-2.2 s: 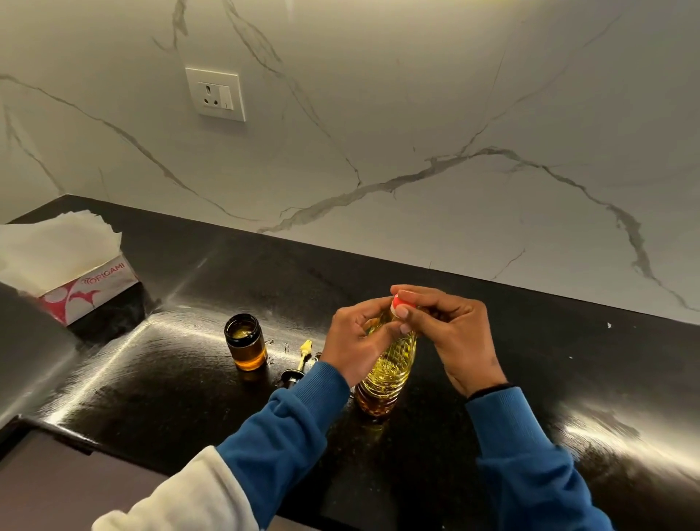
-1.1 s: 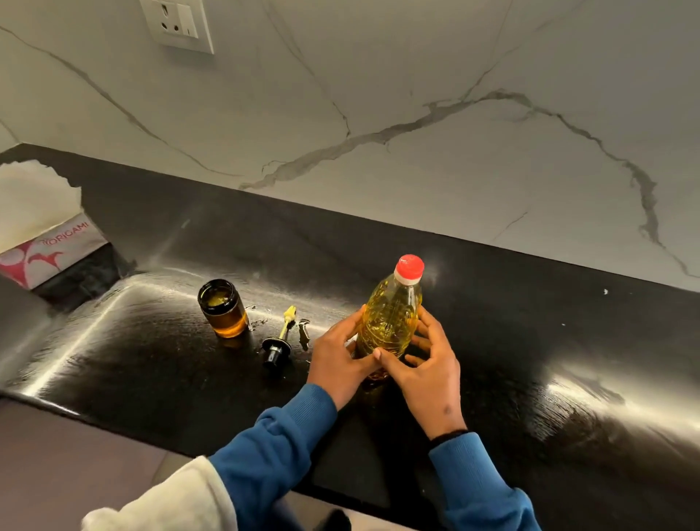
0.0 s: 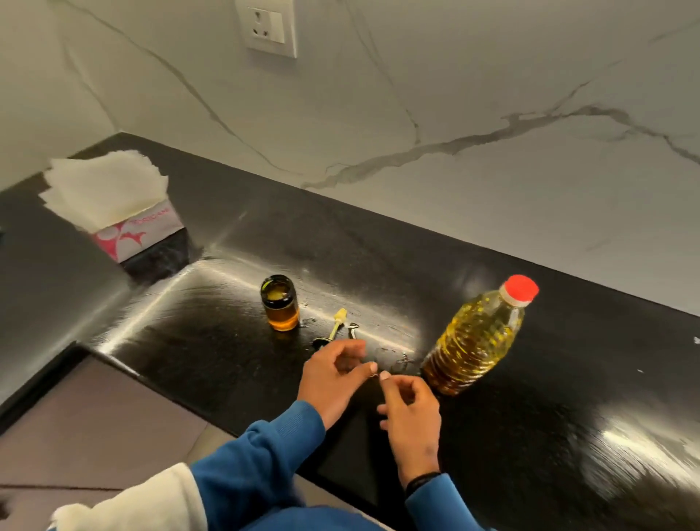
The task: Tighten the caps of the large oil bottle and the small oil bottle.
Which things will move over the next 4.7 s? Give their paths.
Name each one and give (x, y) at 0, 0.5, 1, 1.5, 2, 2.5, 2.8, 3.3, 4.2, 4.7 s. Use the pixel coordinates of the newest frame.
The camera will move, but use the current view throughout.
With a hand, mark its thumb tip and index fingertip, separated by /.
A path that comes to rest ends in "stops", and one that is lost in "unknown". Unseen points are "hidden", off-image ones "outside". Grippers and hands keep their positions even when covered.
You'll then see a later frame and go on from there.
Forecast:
black cap with yellow brush: (324, 343) (321, 345) (326, 338) (300, 319) (282, 275) (276, 278) (274, 280) (271, 285) stops
left hand: (373, 366)/(367, 343) (311, 346)/(315, 330) (305, 337)/(311, 333) (284, 328)/(285, 321) (274, 299)/(265, 271) (284, 297)/(281, 273) (286, 301)/(282, 277) (279, 300)/(281, 275) (274, 299)/(281, 275) (281, 299)/(281, 276)
right hand: (382, 373)/(385, 378) (315, 351)/(334, 346) (321, 353)/(338, 330) (303, 330)/(314, 299) (279, 274)/(285, 265) (274, 273)/(280, 271) stops

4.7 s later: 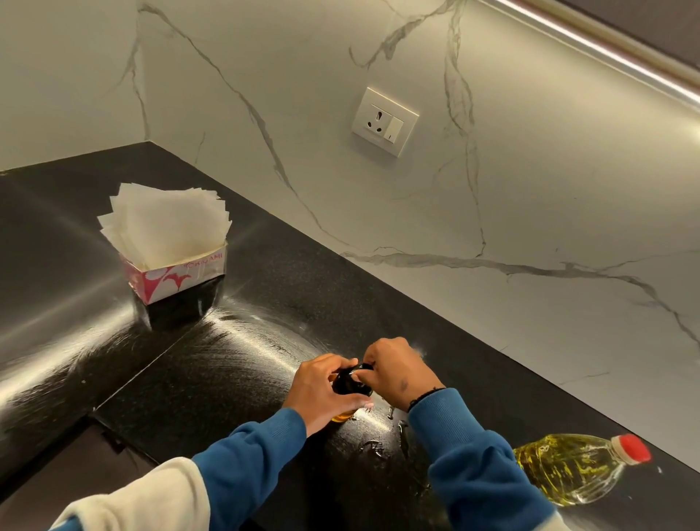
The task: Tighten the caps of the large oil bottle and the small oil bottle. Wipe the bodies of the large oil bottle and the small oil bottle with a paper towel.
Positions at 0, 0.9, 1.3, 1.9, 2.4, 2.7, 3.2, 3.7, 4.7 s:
left hand: (375, 401)/(356, 366) (373, 399)/(358, 368) (373, 402)/(357, 374) (370, 402)/(363, 378) (373, 403)/(363, 374) (364, 402)/(358, 374) (352, 418)/(346, 358) (311, 364)/(307, 340) (142, 254)/(130, 240)
right hand: (355, 367)/(366, 367) (358, 370)/(365, 365) (347, 358)/(374, 373) (356, 349)/(367, 367) (353, 349)/(368, 368) (353, 351)/(366, 373) (336, 386)/(371, 348) (315, 344)/(325, 335) (154, 226)/(155, 201)

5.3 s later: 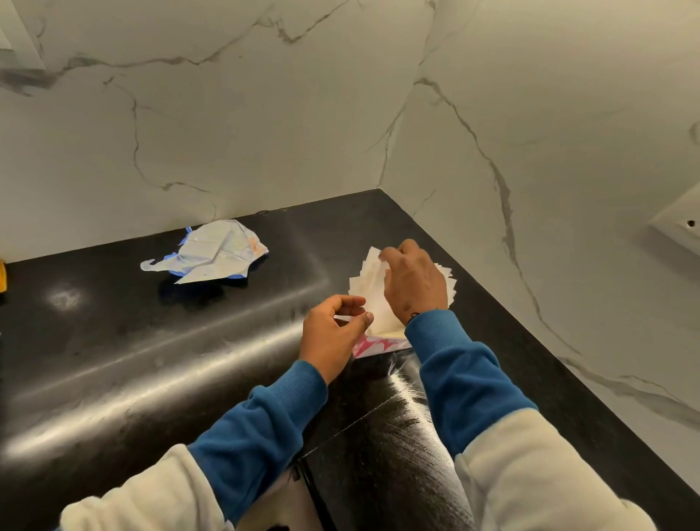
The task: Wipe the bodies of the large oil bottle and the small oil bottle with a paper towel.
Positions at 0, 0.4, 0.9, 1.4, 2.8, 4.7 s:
white paper towel: (378, 290) (388, 292) (405, 290) (505, 398) hidden hidden
left hand: (369, 310)/(365, 300) (378, 310)/(373, 294) (401, 299)/(399, 277) (517, 356)/(508, 368) outside outside
right hand: (389, 265)/(385, 252) (397, 271)/(400, 272) (420, 281)/(422, 284) (505, 370)/(528, 327) unknown

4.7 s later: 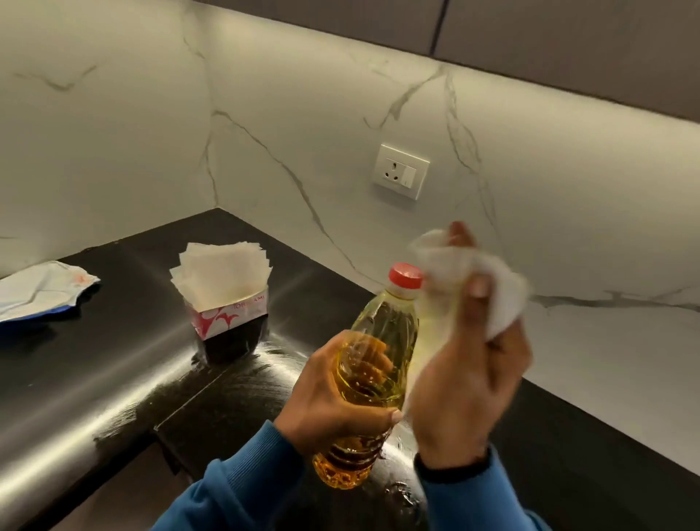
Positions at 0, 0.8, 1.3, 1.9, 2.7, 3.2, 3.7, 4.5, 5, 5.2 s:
large clear plastic oil bottle: (370, 378) (253, 323) (236, 308) (405, 372) (537, 362) (659, 371) (687, 380) (593, 396) (566, 353) (511, 352)
red bottle cap: (406, 276) (308, 229) (283, 219) (419, 255) (517, 209) (667, 192) (666, 149) (629, 203) (638, 155) (587, 164)
white paper towel: (470, 279) (319, 221) (295, 241) (384, 288) (566, 298) outside outside (671, 295) (651, 247) (610, 254)
left hand: (397, 411)/(382, 345) (319, 356)/(309, 310) (300, 337)/(296, 297) (413, 413)/(435, 350) (503, 427)/(466, 352) (569, 456)/(498, 364) (580, 467)/(517, 366) (512, 452)/(449, 376) (457, 418)/(416, 349) (454, 463)/(406, 359)
right hand: (470, 286)/(453, 250) (309, 239)/(321, 204) (267, 261)/(276, 231) (383, 288)/(385, 283) (510, 305)/(505, 292) (668, 243)/(668, 235) (611, 295)/(616, 249) (558, 299)/(608, 262) (542, 223)/(574, 205) (505, 250)/(541, 223)

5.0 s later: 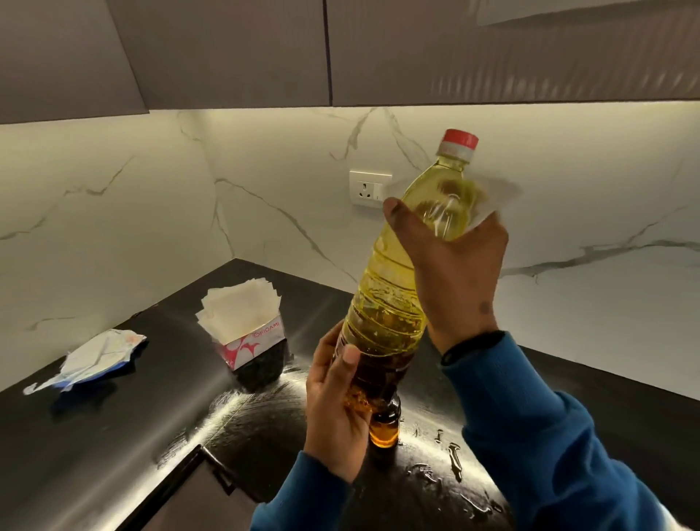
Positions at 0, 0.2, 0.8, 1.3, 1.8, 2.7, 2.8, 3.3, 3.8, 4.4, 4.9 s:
large clear plastic oil bottle: (399, 279) (388, 290) (358, 340) (323, 339) (310, 322) (318, 375) (339, 307) (309, 314) (313, 326) (294, 348) (288, 338)
red bottle cap: (460, 139) (439, 153) (373, 179) (333, 184) (316, 168) (387, 185) (364, 181) (325, 177) (345, 174) (340, 172) (336, 171)
white paper towel: (476, 199) (451, 211) (402, 306) (349, 307) (349, 309) (312, 279) (296, 333) (272, 350) (273, 329) (326, 213) (272, 308)
left hand: (372, 352)/(366, 321) (395, 395)/(360, 330) (356, 473)/(382, 407) (355, 445)/(353, 394) (334, 437)/(319, 364) (333, 450)/(326, 378) (322, 442)/(314, 383) (286, 447)/(283, 384) (281, 453)/(306, 386) (235, 407)/(303, 382) (217, 418)/(295, 407)
right hand: (390, 202)/(429, 184) (372, 226)/(412, 202) (381, 339)/(394, 282) (317, 373)/(340, 292) (326, 359)/(350, 288) (291, 340)/(311, 312) (279, 408)/(281, 379) (267, 429)/(251, 380) (285, 386)/(267, 338) (307, 292)/(295, 245) (274, 367)/(247, 324)

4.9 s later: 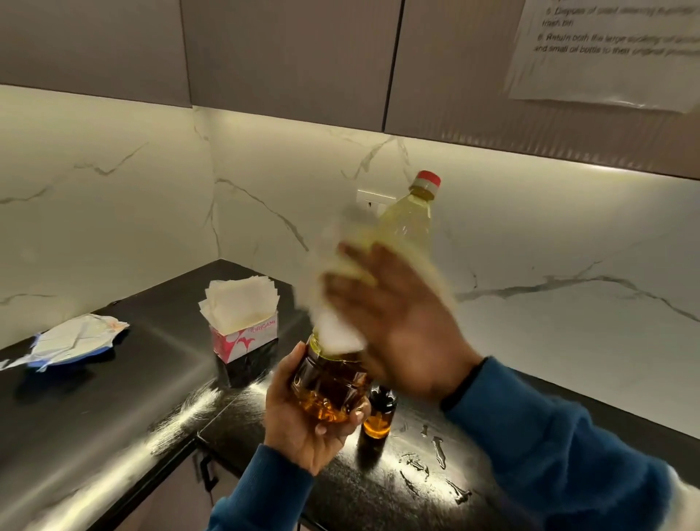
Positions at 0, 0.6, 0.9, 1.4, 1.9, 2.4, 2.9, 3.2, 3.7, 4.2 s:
large clear plastic oil bottle: (366, 301) (360, 292) (352, 299) (355, 293) (362, 299) (370, 307) (342, 312) (342, 309) (329, 296) (339, 306)
red bottle cap: (429, 178) (407, 166) (391, 170) (395, 172) hidden hidden hidden (383, 182) (352, 154) hidden
white paper towel: (355, 276) (334, 287) (346, 285) (331, 302) (409, 168) (432, 190) (366, 218) (355, 244) (335, 232) (360, 179)
left hand: (314, 356)/(362, 360) (307, 348)/(364, 352) (311, 346)/(371, 345) (313, 346)/(367, 345) (315, 341)/(383, 357) (326, 337)/(334, 333) (375, 380)/(330, 322) (369, 386)/(334, 327) (344, 382)/(322, 321) (367, 391)/(343, 329)
right hand: (353, 323)/(332, 288) (338, 322)/(322, 288) (327, 327)/(317, 292) (319, 344)/(308, 309) (407, 210)/(395, 192) (408, 219)/(409, 192) (353, 279)/(337, 230) (350, 297)/(347, 233) (346, 284)/(339, 231) (343, 252)/(357, 192)

